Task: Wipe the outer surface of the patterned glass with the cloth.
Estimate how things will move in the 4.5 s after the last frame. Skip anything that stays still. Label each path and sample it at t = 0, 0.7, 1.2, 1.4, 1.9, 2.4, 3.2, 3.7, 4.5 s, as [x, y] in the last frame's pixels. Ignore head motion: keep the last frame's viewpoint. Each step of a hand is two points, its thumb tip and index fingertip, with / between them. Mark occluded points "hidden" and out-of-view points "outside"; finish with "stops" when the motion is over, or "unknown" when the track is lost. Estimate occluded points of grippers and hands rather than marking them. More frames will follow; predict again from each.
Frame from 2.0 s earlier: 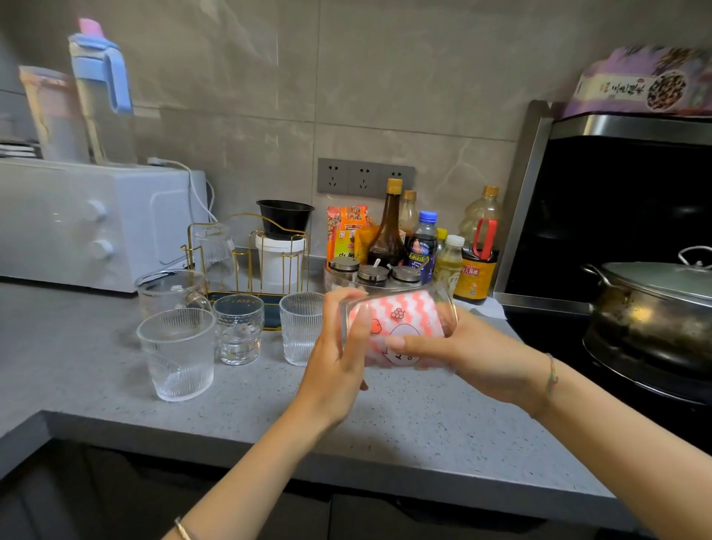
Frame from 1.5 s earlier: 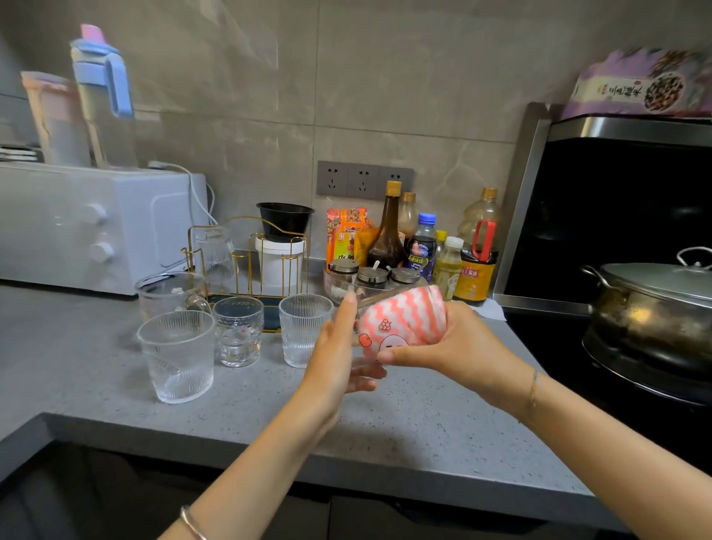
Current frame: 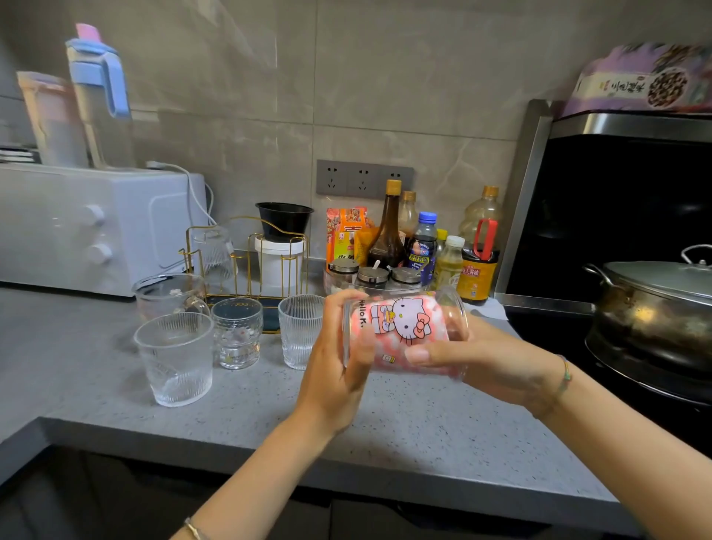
clear Hello Kitty glass: [405, 333] [393, 323] [403, 332] [401, 326] [405, 329] [397, 326] [400, 321] [388, 319] [392, 320]
pink and white zigzag cloth: [400, 332] [413, 319] [405, 326] [408, 319] [405, 328] [400, 329] [399, 321] [402, 313] [396, 320]
left hand: [379, 316]/[373, 297] [379, 290]/[368, 296] [385, 319]/[377, 291] [351, 282]/[379, 304] [383, 303]/[377, 296] [361, 285]/[383, 315] [375, 302]/[376, 289] [366, 283]/[362, 294] [347, 287]/[381, 325]
right hand: [392, 365]/[376, 322] [387, 354]/[383, 315] [392, 328]/[376, 316] [393, 337]/[381, 312] [403, 335]/[382, 307] [384, 344]/[382, 317] [392, 328]/[382, 302] [377, 343]/[377, 305] [373, 348]/[381, 311]

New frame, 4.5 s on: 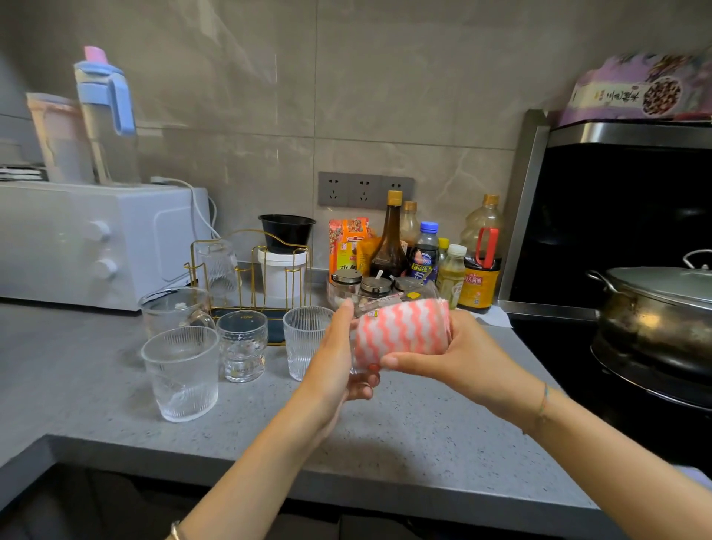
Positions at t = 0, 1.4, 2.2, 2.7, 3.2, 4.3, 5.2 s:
clear Hello Kitty glass: [398, 332] [400, 340] [388, 352] [366, 332] [378, 328] [391, 340] [401, 328]
pink and white zigzag cloth: [403, 332] [400, 333] [425, 313] [372, 298] [388, 294] [410, 305] [428, 287]
left hand: [352, 299]/[386, 336] [387, 335]/[375, 307] [379, 314]/[406, 342] [367, 292]/[402, 311] [374, 284]/[420, 308] [397, 315]/[393, 310] [440, 371]/[402, 283]
right hand: [380, 361]/[387, 323] [400, 361]/[380, 322] [432, 271]/[408, 294] [381, 341]/[355, 304] [393, 330]/[379, 287] [432, 262]/[387, 286] [408, 266]/[419, 300]

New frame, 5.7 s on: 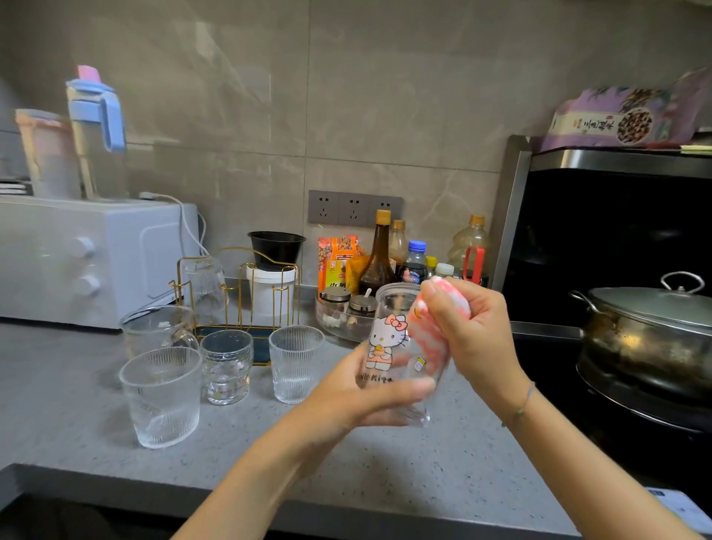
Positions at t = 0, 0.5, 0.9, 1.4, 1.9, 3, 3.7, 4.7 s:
clear Hello Kitty glass: [402, 352] [381, 351] [386, 348] [386, 353] [384, 356] [381, 341] [402, 350] [378, 346]
pink and white zigzag cloth: [436, 315] [414, 319] [429, 311] [409, 307] [417, 319] [422, 312] [431, 301] [440, 430]
left hand: [431, 386]/[421, 342] [424, 387]/[388, 313] [381, 346]/[427, 354] [440, 378]/[390, 313] [375, 342]/[432, 357] [368, 324]/[422, 342] [402, 342]/[439, 347] [381, 329]/[399, 337]
right hand: [426, 284]/[423, 318] [398, 286]/[403, 320] [413, 270]/[408, 309] [387, 292]/[392, 315] [413, 281]/[403, 323] [416, 269]/[407, 311] [423, 264]/[418, 304] [415, 361]/[411, 330]

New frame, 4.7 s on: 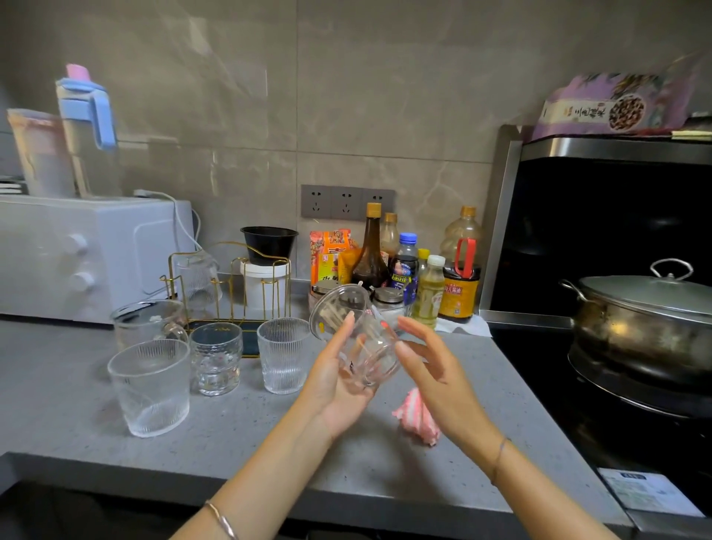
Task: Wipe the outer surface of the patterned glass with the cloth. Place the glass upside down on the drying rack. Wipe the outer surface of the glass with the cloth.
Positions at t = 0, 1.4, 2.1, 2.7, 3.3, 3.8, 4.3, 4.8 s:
clear Hello Kitty glass: [356, 334] [235, 209] [235, 271] [235, 282] stops
clear ribbed glass: [285, 355] [285, 355] [285, 355] [285, 355] [285, 355] [285, 355] [285, 355] [302, 356]
left hand: [360, 318]/[380, 326] [196, 243]/[201, 243] [198, 249]/[201, 240] [199, 250]/[201, 243] [203, 252]/[203, 245] [217, 248]/[217, 233] [270, 320]/[268, 296] [316, 383]/[273, 333]
right hand: [392, 349]/[391, 319] [228, 192]/[251, 174] [227, 254]/[242, 255] [227, 267]/[244, 262] [227, 256]/[238, 252] [255, 222]/[257, 222] [266, 339]/[287, 303] [284, 333]/[309, 299]

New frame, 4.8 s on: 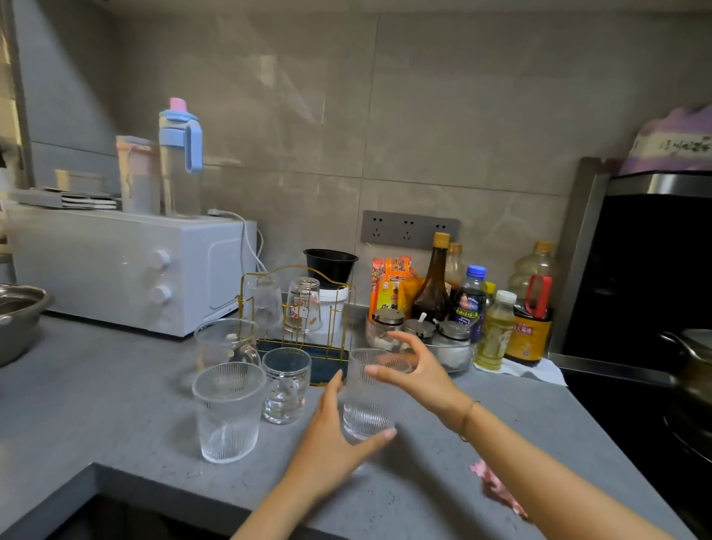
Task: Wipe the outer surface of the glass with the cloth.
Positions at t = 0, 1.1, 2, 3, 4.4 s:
pink and white zigzag cloth: [497, 487] [502, 418] [483, 355] [459, 371] [442, 415]
clear ribbed glass: [374, 393] [406, 424] [416, 423] [421, 399] [421, 382]
left hand: [397, 428]/[346, 365] [429, 443]/[411, 414] [403, 398]/[415, 404] [417, 388]/[413, 354] [404, 354]/[463, 361]
right hand: [366, 370]/[384, 332] [514, 376]/[510, 389] [472, 344]/[451, 322] [448, 379]/[441, 324] [420, 428]/[412, 359]

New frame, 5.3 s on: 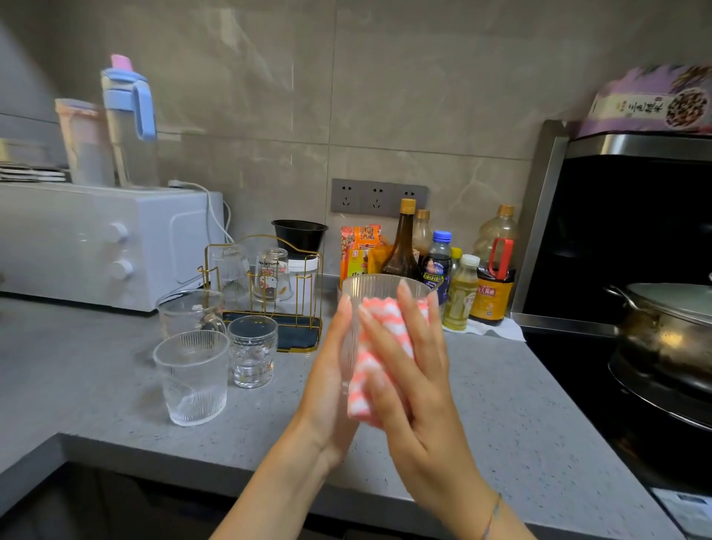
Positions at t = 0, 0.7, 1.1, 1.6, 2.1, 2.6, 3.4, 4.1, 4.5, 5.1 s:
pink and white zigzag cloth: [380, 354] [368, 375] [402, 310] [370, 389] [398, 330] [380, 385] [384, 335] [406, 324] [391, 359] [401, 353]
clear ribbed glass: [380, 340] [370, 339] [385, 358] [370, 343] [384, 368] [381, 353] [375, 360] [382, 363] [377, 363] [381, 377]
left hand: [351, 302]/[406, 309] [337, 291]/[407, 310] [366, 306]/[401, 306] [340, 293]/[415, 319] [373, 326]/[407, 322] [358, 313]/[411, 324] [354, 311]/[399, 314] [355, 320]/[404, 319] [368, 326]/[410, 330] [356, 338]/[402, 332]
right hand: [371, 359]/[360, 301] [348, 390]/[340, 326] [403, 312]/[400, 252] [357, 399]/[351, 335] [397, 331]/[383, 276] [369, 392]/[359, 328] [397, 345]/[372, 300] [395, 345]/[393, 284] [391, 377]/[385, 315] [392, 372]/[383, 305]

